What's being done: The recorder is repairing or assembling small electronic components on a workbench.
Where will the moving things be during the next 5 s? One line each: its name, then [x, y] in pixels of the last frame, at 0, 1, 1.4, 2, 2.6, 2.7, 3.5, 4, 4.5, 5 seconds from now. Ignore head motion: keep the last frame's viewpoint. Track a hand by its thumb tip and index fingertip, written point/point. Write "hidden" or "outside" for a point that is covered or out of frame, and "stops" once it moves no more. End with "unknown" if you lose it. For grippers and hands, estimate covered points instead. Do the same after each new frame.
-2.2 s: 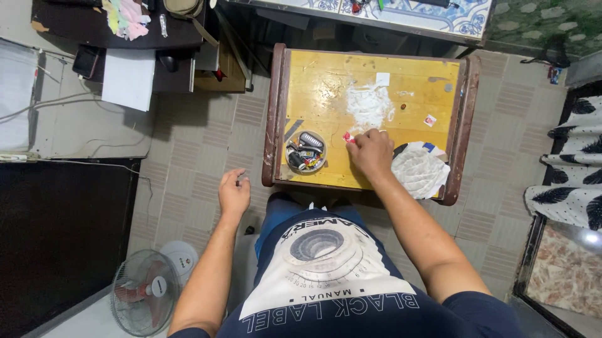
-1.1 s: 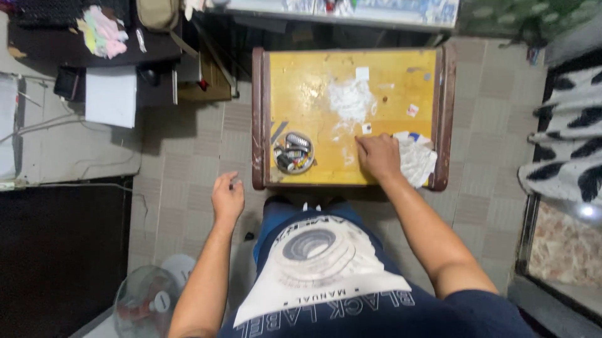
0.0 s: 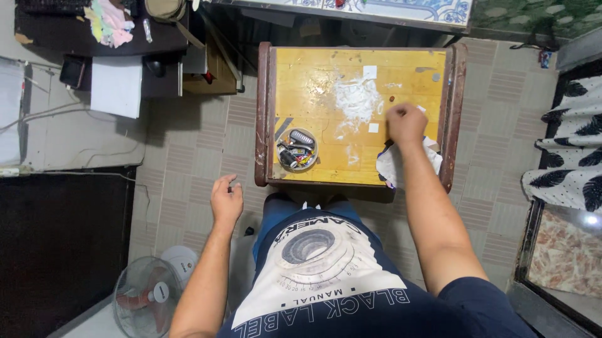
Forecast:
small red plastic piece: hidden [407, 123] hidden hidden [306, 160] stops
small white square packet with red print: [373, 128] [373, 128] [373, 128] [373, 128] [373, 128] [373, 128] [324, 155] [302, 158] stops
left hand: [237, 184]/[235, 175] [235, 187]/[232, 178] [242, 184]/[239, 175] [240, 187]/[237, 178] [237, 192]/[234, 183] [239, 191]/[235, 182] [248, 186]/[245, 178] [244, 192]/[241, 184] [243, 188]/[240, 179] [249, 179]/[247, 169]
right hand: [391, 109]/[393, 109] [405, 107]/[403, 107] [388, 139]/[396, 137] [303, 149]/[303, 146] [368, 120]/[371, 114] [401, 114]/[402, 111] [329, 156]/[331, 152] [312, 163]/[304, 158] [416, 112]/[422, 104] [416, 108]/[426, 106]

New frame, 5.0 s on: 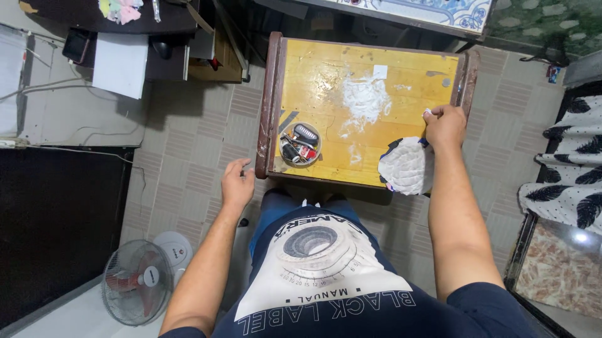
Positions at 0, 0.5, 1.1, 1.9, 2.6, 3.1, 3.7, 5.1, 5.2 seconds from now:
small red and white packet: [428, 113] [426, 114] [420, 120] hidden hidden hidden hidden [299, 145] [299, 145]
larger white square packet: [380, 71] [380, 71] [380, 71] [380, 71] [380, 71] [380, 71] [379, 76] [410, 80] [408, 77]
left hand: [250, 169]/[249, 160] [265, 168]/[263, 160] [275, 159]/[272, 151] [280, 149]/[282, 148] [279, 151]/[280, 150] [280, 152]/[280, 151] [280, 152]/[280, 151] [262, 136]/[262, 132] [261, 120]/[261, 114]
right hand: [425, 114]/[435, 113] [423, 117]/[431, 119] [419, 119]/[428, 118] [440, 81]/[436, 84] [441, 89]/[453, 92] [320, 156]/[327, 152] [385, 76]/[382, 64] [412, 77]/[414, 71] [411, 81]/[414, 76]

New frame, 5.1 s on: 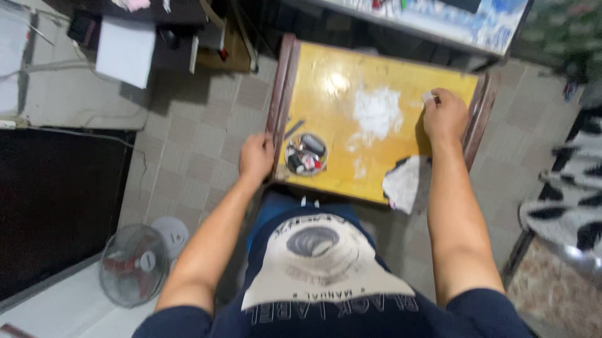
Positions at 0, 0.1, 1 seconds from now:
larger white square packet: [428, 97] [426, 93] [338, 137]
left hand: [270, 144]/[269, 139] [269, 128]/[270, 121] [278, 127]/[277, 127]
right hand: [431, 94]/[434, 88] [429, 98]/[432, 94] [346, 139]/[339, 135]

